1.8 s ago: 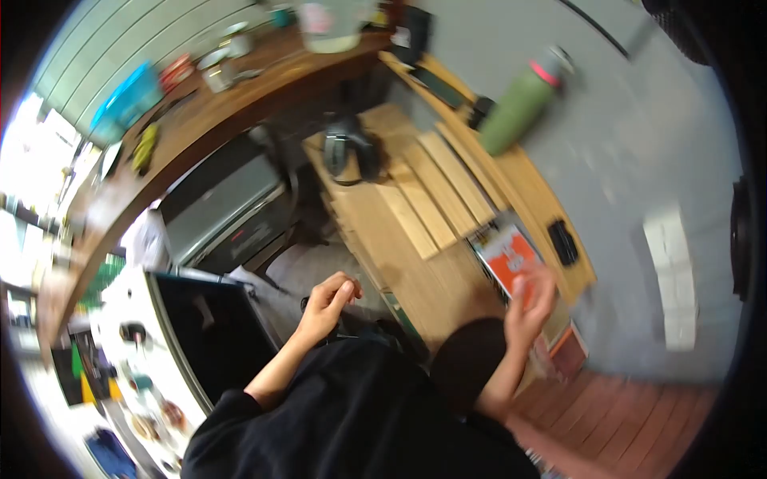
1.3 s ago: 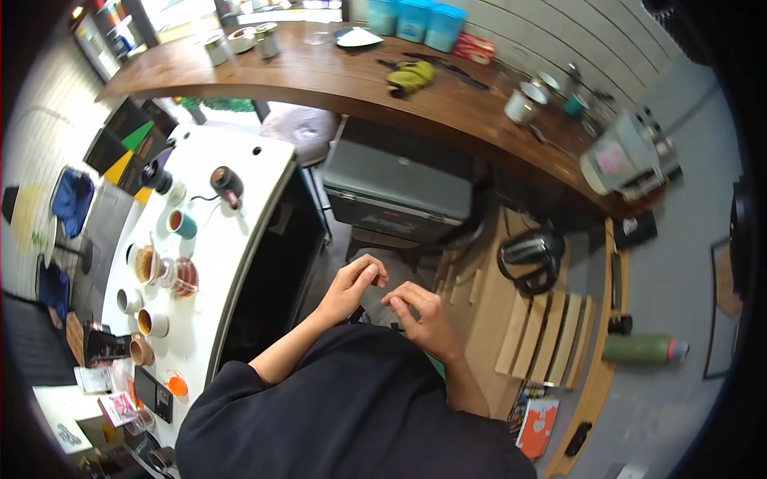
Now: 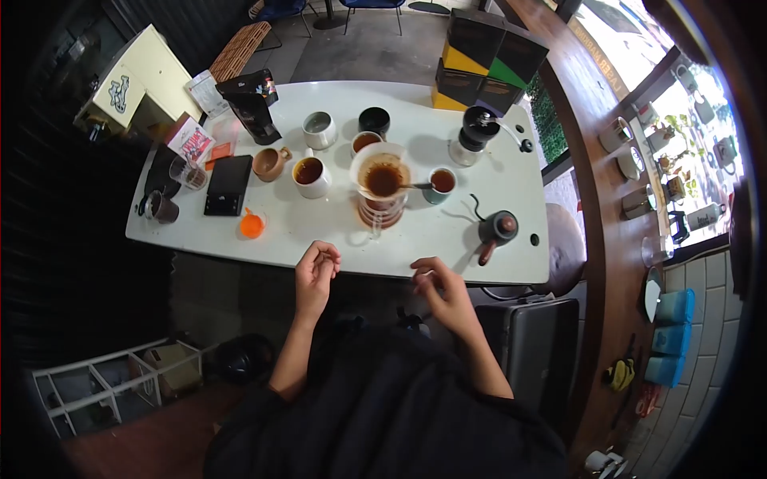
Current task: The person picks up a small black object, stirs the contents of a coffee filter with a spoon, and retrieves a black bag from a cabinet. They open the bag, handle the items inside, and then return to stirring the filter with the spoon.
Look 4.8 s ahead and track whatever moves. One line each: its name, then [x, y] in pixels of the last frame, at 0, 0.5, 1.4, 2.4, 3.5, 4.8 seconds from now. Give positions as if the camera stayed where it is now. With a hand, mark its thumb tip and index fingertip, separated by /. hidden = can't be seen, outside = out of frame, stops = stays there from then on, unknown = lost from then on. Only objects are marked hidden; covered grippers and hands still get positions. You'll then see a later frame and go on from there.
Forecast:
metal spoon: [415, 186] [409, 183] [399, 164] [388, 165] [390, 170] [377, 174]
left hand: [331, 258]/[337, 256] [364, 219]/[350, 178] [387, 216]/[383, 188] [393, 217]/[379, 184] stops
right hand: [420, 280]/[414, 267] [424, 192]/[431, 206] [405, 178]/[409, 172] [400, 180]/[404, 173] [397, 190]/[401, 180] [389, 197]/[391, 184]

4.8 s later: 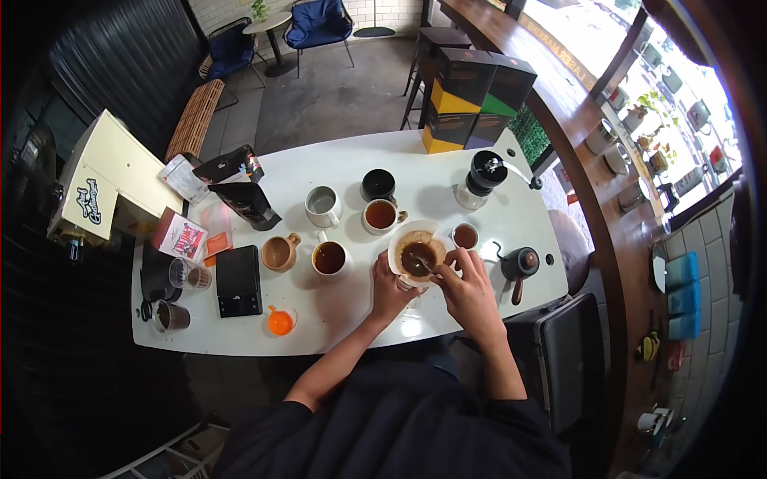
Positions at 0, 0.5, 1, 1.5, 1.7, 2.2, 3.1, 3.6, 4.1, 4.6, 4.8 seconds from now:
metal spoon: [425, 266] [447, 268] [444, 272] [442, 267] [440, 258] [435, 268] [440, 256] [438, 260] [440, 255] [434, 263] [432, 264]
left hand: [426, 286]/[406, 255] [426, 288]/[397, 252] [430, 284]/[405, 252] [427, 284]/[400, 248] [429, 287]/[407, 254] [427, 288]/[411, 252] [429, 277]/[420, 246] stops
right hand: [438, 282]/[437, 270] [459, 277]/[458, 268] [457, 281]/[455, 271] [454, 278]/[452, 269] [450, 272]/[449, 261] [445, 277]/[444, 268] [451, 270]/[449, 259] [448, 273]/[448, 262] [448, 269]/[450, 261] [442, 275]/[442, 264] [441, 276]/[440, 265]

